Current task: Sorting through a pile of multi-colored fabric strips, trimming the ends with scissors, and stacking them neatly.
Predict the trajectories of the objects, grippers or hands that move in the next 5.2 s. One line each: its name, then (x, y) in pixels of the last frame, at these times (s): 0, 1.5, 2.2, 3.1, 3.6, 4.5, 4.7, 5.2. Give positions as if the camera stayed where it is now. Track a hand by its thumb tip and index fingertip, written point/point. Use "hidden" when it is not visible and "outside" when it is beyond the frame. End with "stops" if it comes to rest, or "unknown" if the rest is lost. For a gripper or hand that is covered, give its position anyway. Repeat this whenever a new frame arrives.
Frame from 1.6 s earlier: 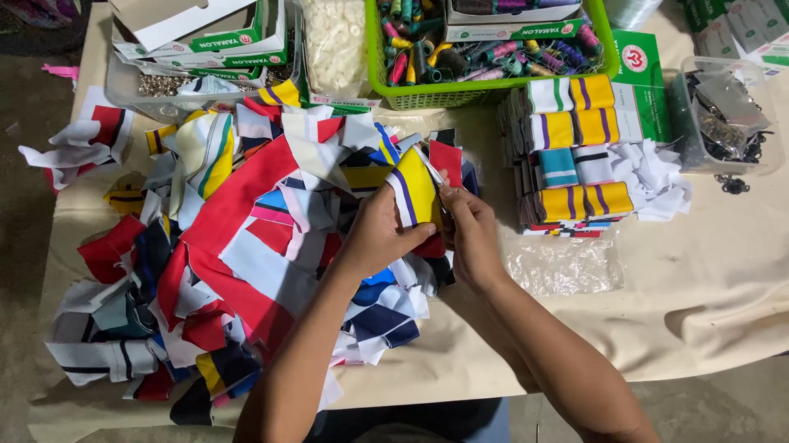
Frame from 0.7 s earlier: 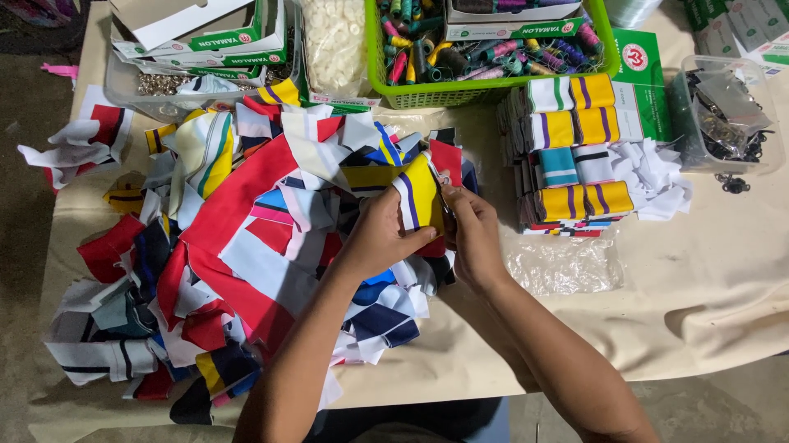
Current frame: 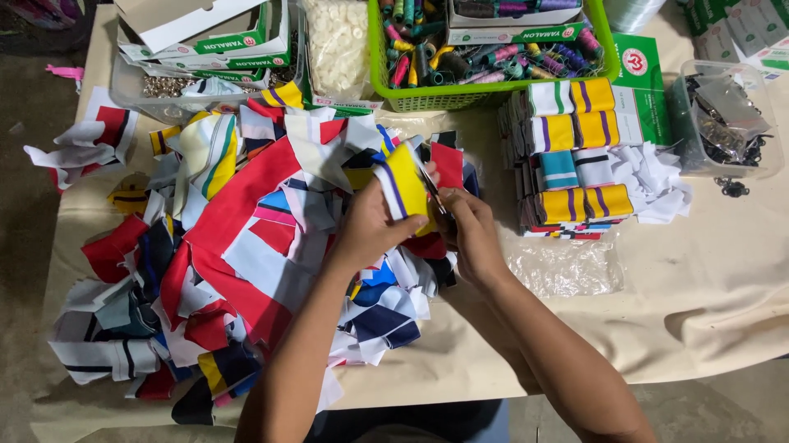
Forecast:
yellow fabric strip with purple and white stripes: (402, 185) (389, 180) (420, 215) (396, 192) (382, 173) (380, 173) (390, 175) (396, 178)
small thread snip scissors: (435, 197) (440, 205) (465, 199) (446, 199) (440, 189) (425, 194) stops
left hand: (433, 222)/(421, 178) (414, 199)/(411, 154) (423, 189)/(438, 221) (402, 182)/(402, 199) (403, 178)/(391, 162) (409, 184)/(395, 160) (417, 195)/(405, 167) (414, 200)/(404, 170)
right hand: (439, 188)/(431, 211) (418, 216)/(414, 203) (428, 195)/(428, 204) (416, 201)/(417, 206) (450, 181)/(432, 191) (430, 187)/(419, 221) stops

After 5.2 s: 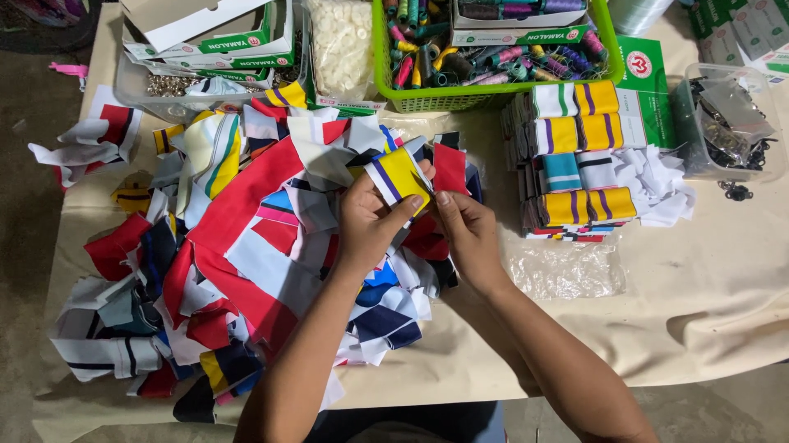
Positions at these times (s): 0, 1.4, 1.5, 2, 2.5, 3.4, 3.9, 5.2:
yellow fabric strip with purple and white stripes: (398, 178) (409, 183) (409, 184) (411, 184) (411, 187) (413, 185) (416, 187) (421, 188)
small thread snip scissors: (430, 193) (438, 193) (440, 194) (441, 193) (441, 196) (443, 197) (447, 196) (450, 197)
left hand: (417, 201)/(407, 171) (440, 211)/(429, 177) (437, 212)/(428, 179) (442, 215)/(431, 179) (446, 215)/(433, 177) (445, 218)/(433, 179) (443, 221)/(430, 184) (449, 222)/(440, 188)
right hand: (436, 185)/(421, 219) (446, 185)/(427, 219) (447, 185)/(429, 217) (448, 188)/(430, 220) (446, 186)/(427, 219) (449, 184)/(430, 223) (456, 179)/(431, 213) (455, 178)/(429, 210)

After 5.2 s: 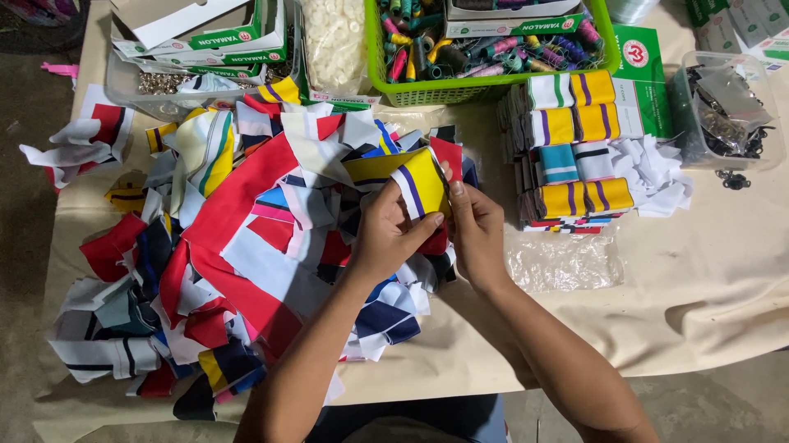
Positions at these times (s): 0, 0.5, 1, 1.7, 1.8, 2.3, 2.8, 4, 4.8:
yellow fabric strip with purple and white stripes: (418, 182) (420, 184) (404, 177) (365, 194) (364, 204) (396, 197) (406, 203) (390, 200) (386, 187)
small thread snip scissors: (448, 191) (449, 191) (445, 189) (429, 240) (419, 245) (437, 209) (446, 208) (445, 192) (413, 195)
left hand: (447, 216)/(437, 182) (450, 218)/(438, 184) (434, 209)/(421, 175) (359, 160)/(356, 132) (355, 157)/(360, 130) (411, 175)/(435, 168) (400, 179)/(403, 186) (394, 173)/(394, 176) (388, 174)/(380, 166)
right hand: (452, 172)/(426, 204) (455, 168)/(431, 200) (457, 171)/(430, 202) (393, 255)/(391, 244) (386, 260)/(384, 253) (412, 209)/(417, 195) (417, 200)/(422, 212) (458, 179)/(434, 186) (424, 188)/(411, 210)

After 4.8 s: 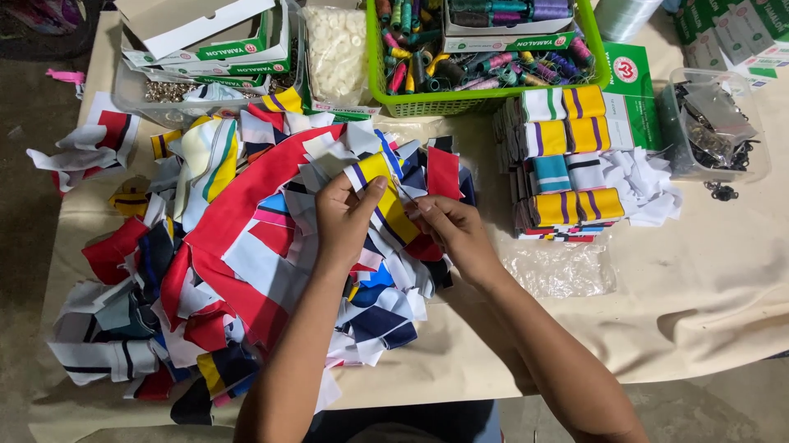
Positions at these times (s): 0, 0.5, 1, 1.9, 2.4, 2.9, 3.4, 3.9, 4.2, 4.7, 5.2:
yellow fabric strip with purple and white stripes: (385, 193) (385, 193) (400, 192) (398, 189) (404, 188) (408, 188) (410, 188) stops
small thread snip scissors: (411, 201) (414, 205) (426, 196) (424, 195) (429, 195) (431, 195) (434, 197) (435, 197) (436, 196) stops
left hand: (387, 180)/(379, 172) (393, 178)/(392, 165) (406, 196)/(404, 181) (413, 191)/(416, 167) (423, 196)/(427, 173) (422, 198)/(424, 174) (425, 204)/(427, 182) (425, 208)/(425, 196) (428, 205)/(428, 196) (426, 210)/(426, 202) (428, 213)/(427, 203)
right hand: (422, 194)/(408, 215) (422, 198)/(410, 214) (435, 196)/(417, 210) (433, 194)/(421, 215) (436, 197)/(422, 212) (438, 198)/(424, 210) (441, 197)/(428, 217) (443, 194)/(433, 220) (444, 191)/(432, 219) (445, 195)/(436, 222) (445, 193)/(441, 226)

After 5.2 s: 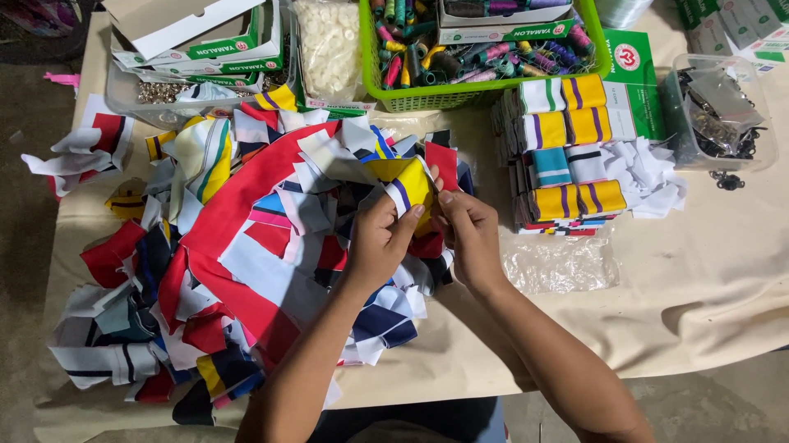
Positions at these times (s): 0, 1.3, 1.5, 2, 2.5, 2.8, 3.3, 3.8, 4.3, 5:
yellow fabric strip with purple and white stripes: (412, 187) (414, 189) (414, 187) (414, 189) (409, 187) (409, 188) (408, 189) (409, 190) (393, 186) (376, 191)
small thread snip scissors: (438, 194) (445, 206) (444, 206) (444, 201) (440, 193) (440, 193) (440, 193) (439, 193) (446, 183) (425, 240)
left hand: (424, 211)/(424, 200) (428, 215)/(426, 208) (423, 214)/(423, 208) (420, 219)/(424, 217) (420, 220)/(418, 227) (417, 217)/(414, 230) (414, 219)/(411, 230) (417, 220)/(413, 225) (411, 206)/(412, 189) (386, 149)/(393, 139)
right hand: (441, 190)/(438, 224) (449, 198)/(440, 223) (447, 197)/(439, 222) (447, 193)/(439, 222) (445, 194)/(437, 221) (443, 193)/(434, 224) (441, 191)/(436, 225) (437, 190)/(436, 225) (452, 179)/(440, 198) (390, 251)/(395, 237)

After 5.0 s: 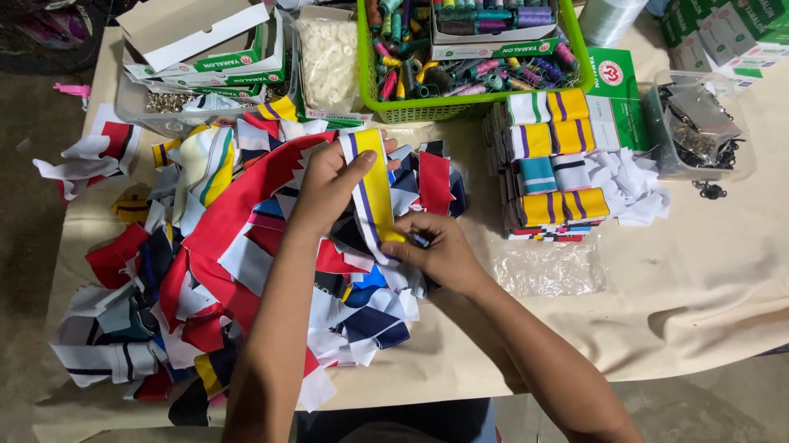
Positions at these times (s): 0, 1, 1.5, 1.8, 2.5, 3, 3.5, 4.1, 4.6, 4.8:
yellow fabric strip with purple and white stripes: (371, 191) (376, 170) (409, 174) (415, 189) (391, 150) (384, 142) (391, 141) (404, 147) (410, 149) (412, 151)
small thread snip scissors: (418, 239) (480, 192) (456, 214) (465, 202) (428, 192) (423, 165) (431, 172) (441, 174) (446, 178) (448, 180)
left hand: (381, 150)/(388, 143) (382, 151)/(380, 164) (420, 177)/(418, 188) (424, 186)/(421, 178) (401, 162)/(392, 129) (402, 161)/(389, 125) (412, 165)/(397, 127) (423, 174)/(409, 137) (432, 176)/(419, 139) (434, 179)/(421, 142)
right hand: (385, 249)/(390, 235) (453, 186)/(455, 175) (421, 208)/(431, 176) (420, 203)/(429, 193) (440, 192)/(417, 212) (431, 158)/(408, 185) (441, 170)/(418, 192) (448, 170)/(430, 196) stops

